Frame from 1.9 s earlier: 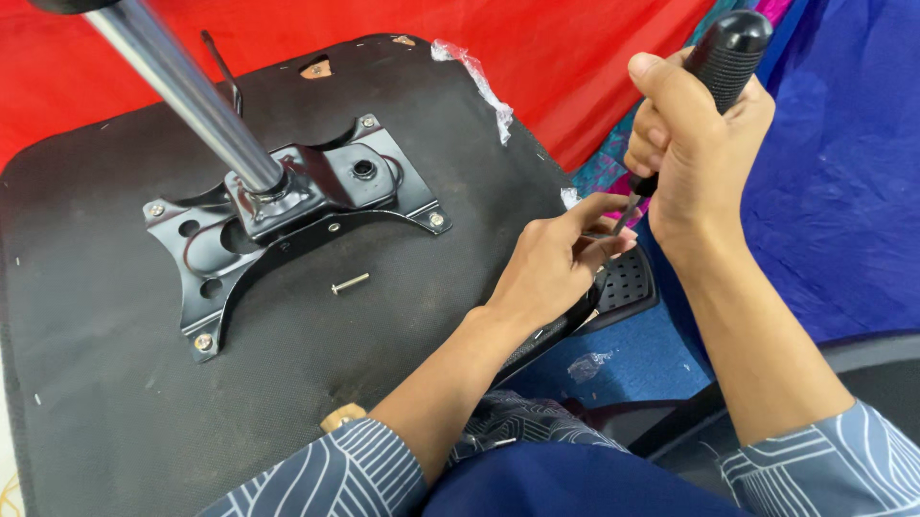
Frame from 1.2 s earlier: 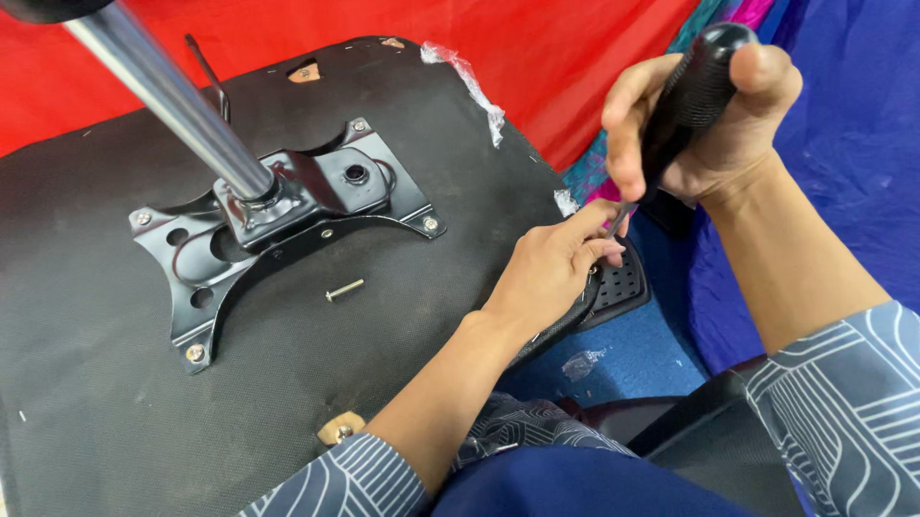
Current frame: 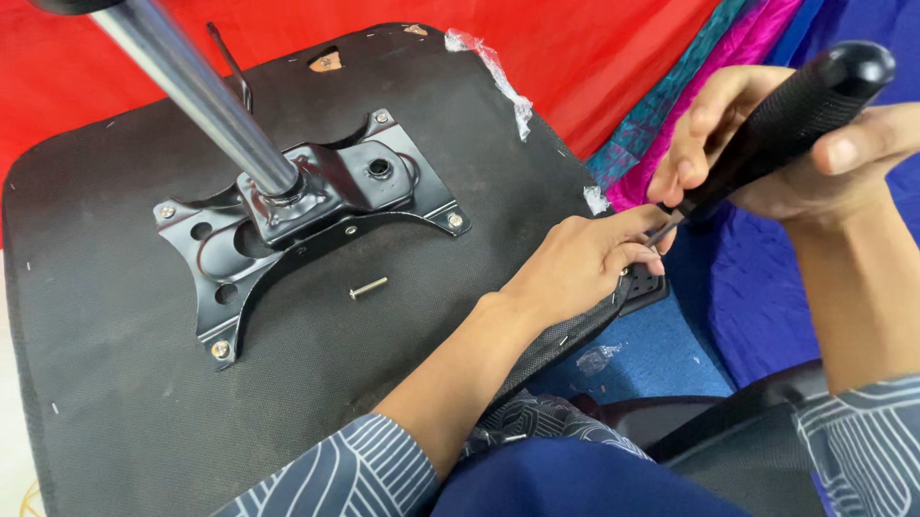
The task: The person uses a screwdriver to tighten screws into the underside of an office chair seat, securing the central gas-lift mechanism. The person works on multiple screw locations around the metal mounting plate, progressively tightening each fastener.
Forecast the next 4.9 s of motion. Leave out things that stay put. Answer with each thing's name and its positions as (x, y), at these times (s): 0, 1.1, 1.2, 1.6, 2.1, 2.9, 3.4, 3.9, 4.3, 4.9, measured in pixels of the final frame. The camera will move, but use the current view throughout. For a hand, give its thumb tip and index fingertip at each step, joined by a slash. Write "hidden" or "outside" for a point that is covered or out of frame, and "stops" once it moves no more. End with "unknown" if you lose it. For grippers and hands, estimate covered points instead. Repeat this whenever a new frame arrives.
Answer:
black-handled screwdriver: (765, 138) (707, 105) (682, 108) (683, 115) (448, 126) (97, 208) (33, 261) (45, 280) (106, 262) (70, 220)
left hand: (644, 246)/(670, 233) (637, 247)/(649, 229) (631, 254)/(647, 234) (653, 263)/(638, 250) (514, 261)/(527, 259) (200, 364)/(203, 287) (210, 355)/(207, 301) (216, 341)/(210, 304) (202, 348)/(207, 307) (190, 328)/(213, 295)
right hand: (839, 152)/(709, 135) (661, 72)/(662, 150) (631, 82)/(646, 141) (607, 104)/(637, 162) (410, 192)/(417, 180) (100, 282)/(63, 201) (46, 340)/outside (67, 365)/(9, 288) (118, 336)/(70, 269) (89, 284)/(48, 218)

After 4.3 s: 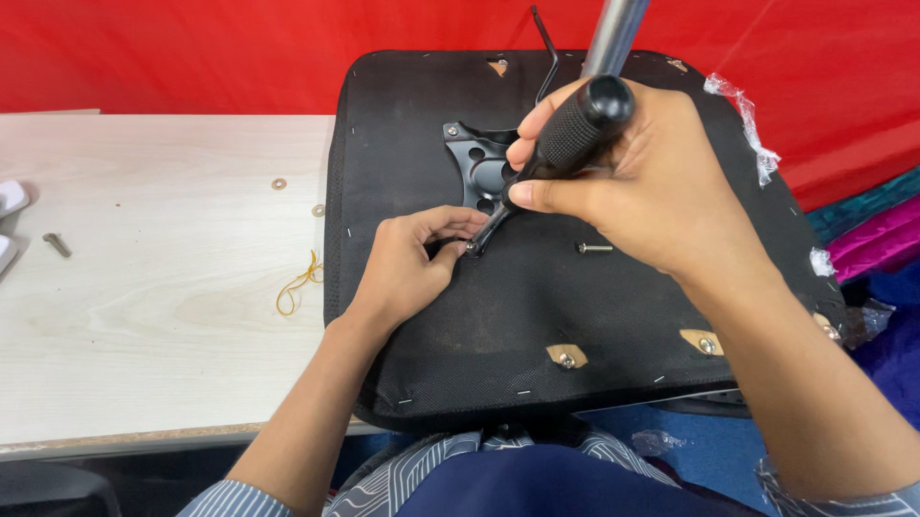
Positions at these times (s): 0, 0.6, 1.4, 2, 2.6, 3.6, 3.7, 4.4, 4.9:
black-handled screwdriver: (561, 144) (519, 110) (533, 111) (559, 110) (535, 121) (523, 106) (506, 108) (499, 108) (517, 121)
silver screw: (470, 246) (470, 246) (489, 245) (488, 244) hidden hidden hidden hidden (481, 247)
left hand: (462, 246)/(481, 217) (475, 225)/(496, 209) (489, 227)/(505, 205) (486, 229)/(495, 210) (487, 236)/(495, 204) (479, 225)/(490, 212) (476, 225)/(487, 215) (476, 230)/(488, 208) (480, 232)/(496, 213)
right hand: (524, 197)/(532, 139) (500, 157)/(501, 104) (467, 151)/(491, 130) (490, 139)/(532, 127) (471, 150)/(502, 140) (448, 89)/(493, 156) (434, 99)/(468, 156) (442, 97)/(468, 139) (453, 152)/(484, 154)

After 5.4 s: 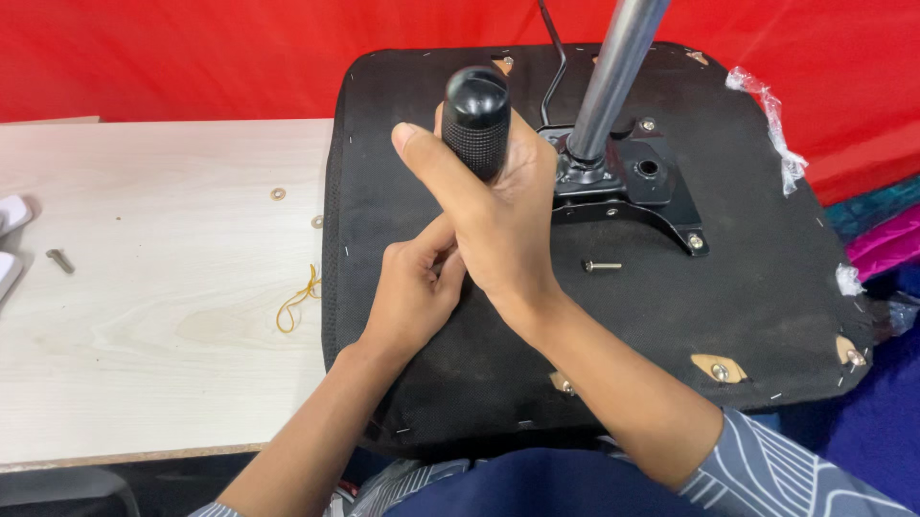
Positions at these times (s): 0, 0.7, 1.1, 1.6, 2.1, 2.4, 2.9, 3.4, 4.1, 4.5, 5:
black-handled screwdriver: (474, 141) (492, 106) (487, 127) (474, 116) (459, 128) (479, 110) (472, 101) (469, 109) (498, 108) (488, 109) (476, 112)
left hand: (463, 248)/(476, 220) (469, 239)/(475, 218) (484, 249)/(485, 234) (473, 249)/(478, 236) (478, 251)/(476, 237) (473, 247)/(476, 231) (485, 250)/(485, 232) (483, 252)/(483, 235) (482, 245)/(482, 232) (475, 242)/(481, 231) (474, 238)/(478, 225)
right hand: (407, 139)/(442, 171) (437, 136)/(470, 100) (422, 136)/(467, 133) (438, 182)/(451, 126) (435, 205)/(443, 165) (457, 189)/(467, 153) (460, 180)/(447, 146) (459, 185)/(458, 143) (464, 193)/(471, 142) (460, 196)/(464, 157) (455, 192)/(465, 149)

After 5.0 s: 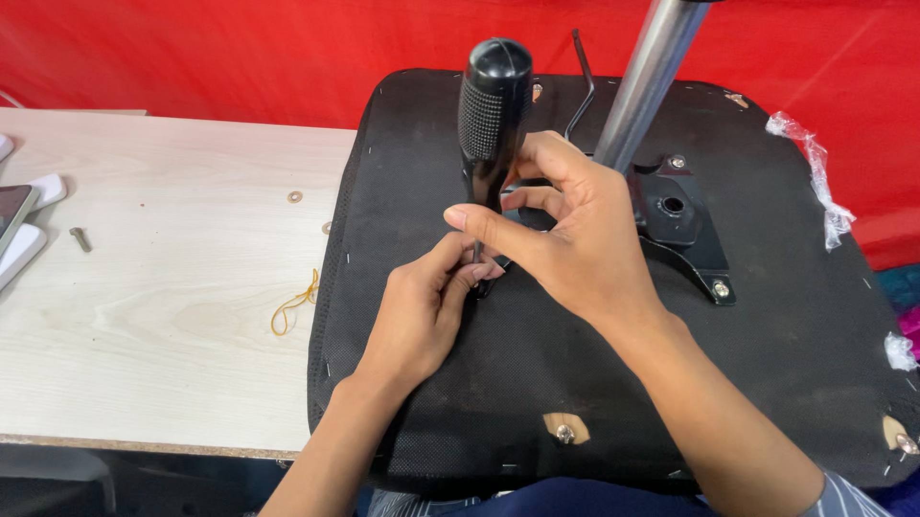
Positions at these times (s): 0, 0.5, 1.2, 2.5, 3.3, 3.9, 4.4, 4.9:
black-handled screwdriver: (489, 138) (476, 140) (483, 127) (512, 160) (473, 164) (485, 151) (491, 143) (494, 152)
left hand: (481, 264)/(487, 251) (479, 259)/(481, 264) (475, 269)/(489, 246) (490, 274)/(494, 257) (474, 271)/(475, 265) (484, 273)/(484, 269) (479, 267)/(488, 260) (482, 269)/(481, 249)
right hand: (461, 219)/(476, 175) (451, 216)/(457, 183) (459, 206)/(465, 170) (471, 237)/(473, 183) (456, 241)/(471, 192) (455, 223)/(478, 194) (454, 214)/(473, 182) (454, 221)/(469, 183)

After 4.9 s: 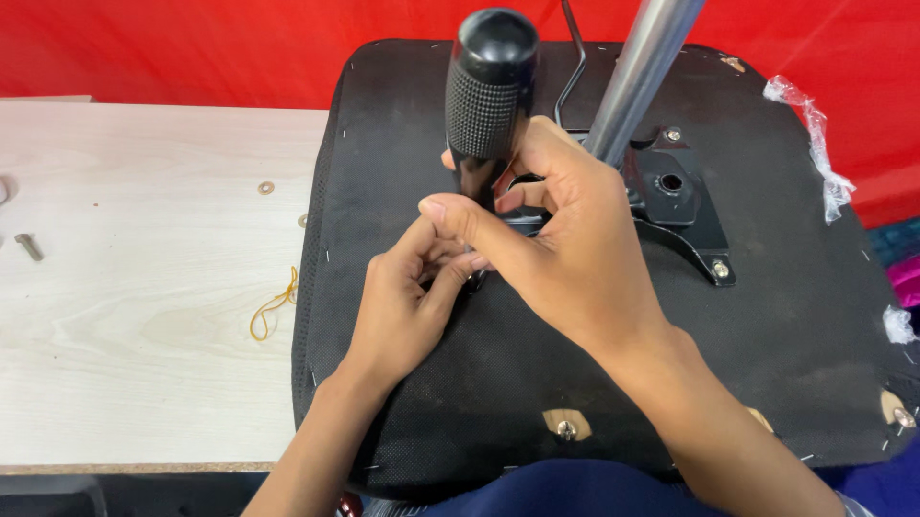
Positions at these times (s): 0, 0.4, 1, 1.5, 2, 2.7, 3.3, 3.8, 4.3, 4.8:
black-handled screwdriver: (482, 132) (471, 121) (469, 145) (510, 118) (467, 114) (466, 105) (446, 104) (516, 127) (468, 94) (468, 112)
left hand: (472, 259)/(470, 238) (470, 261)/(479, 253) (477, 264)/(476, 234) (469, 258)/(481, 243) (472, 258)/(473, 237) (469, 252)/(487, 244) (470, 254)/(479, 237) (469, 261)/(480, 239) (470, 247)/(484, 224) (470, 258)/(483, 250)
right hand: (439, 212)/(455, 168) (458, 212)/(466, 130) (436, 228)/(473, 134) (459, 191)/(467, 129) (451, 198)/(465, 96) (456, 196)/(469, 115) (437, 207)/(438, 170) (436, 193)/(458, 149) (457, 173)/(440, 141) (456, 199)/(467, 102)

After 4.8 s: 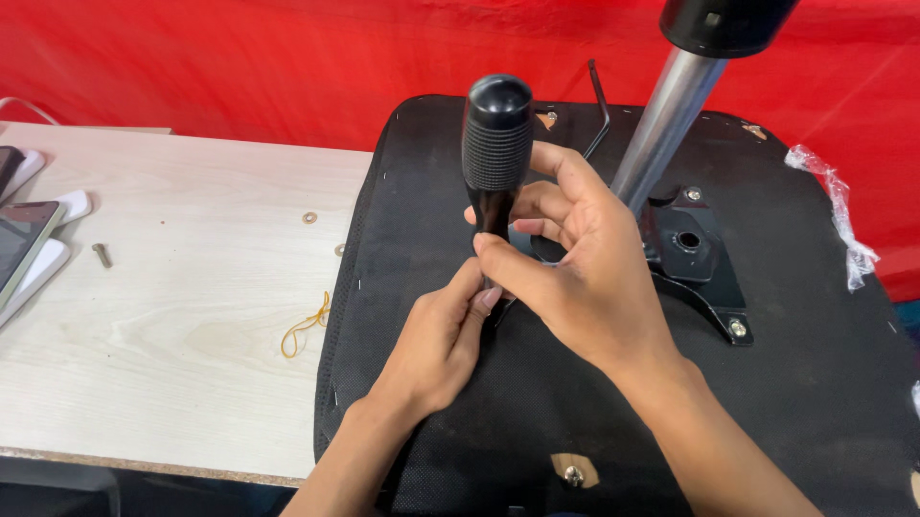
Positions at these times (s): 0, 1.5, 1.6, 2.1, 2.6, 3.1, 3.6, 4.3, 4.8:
black-handled screwdriver: (494, 167) (513, 142) (517, 150) (498, 159) (501, 142) (501, 149) (512, 152) (504, 162) (524, 164)
left hand: (490, 293)/(502, 286) (493, 287)/(511, 259) (492, 287)/(509, 266) (493, 286)/(508, 270) (495, 287)/(509, 268) (502, 286)/(506, 273) (501, 284)/(509, 272) (502, 287)/(504, 286) (503, 291)/(508, 288)
right hand: (480, 242)/(495, 157) (486, 217)/(497, 152) (477, 222)/(489, 182) (476, 233)/(483, 192) (477, 222)/(498, 161) (472, 230)/(491, 181) (466, 231)/(498, 188) (475, 237)/(492, 175) (478, 237)/(498, 187)

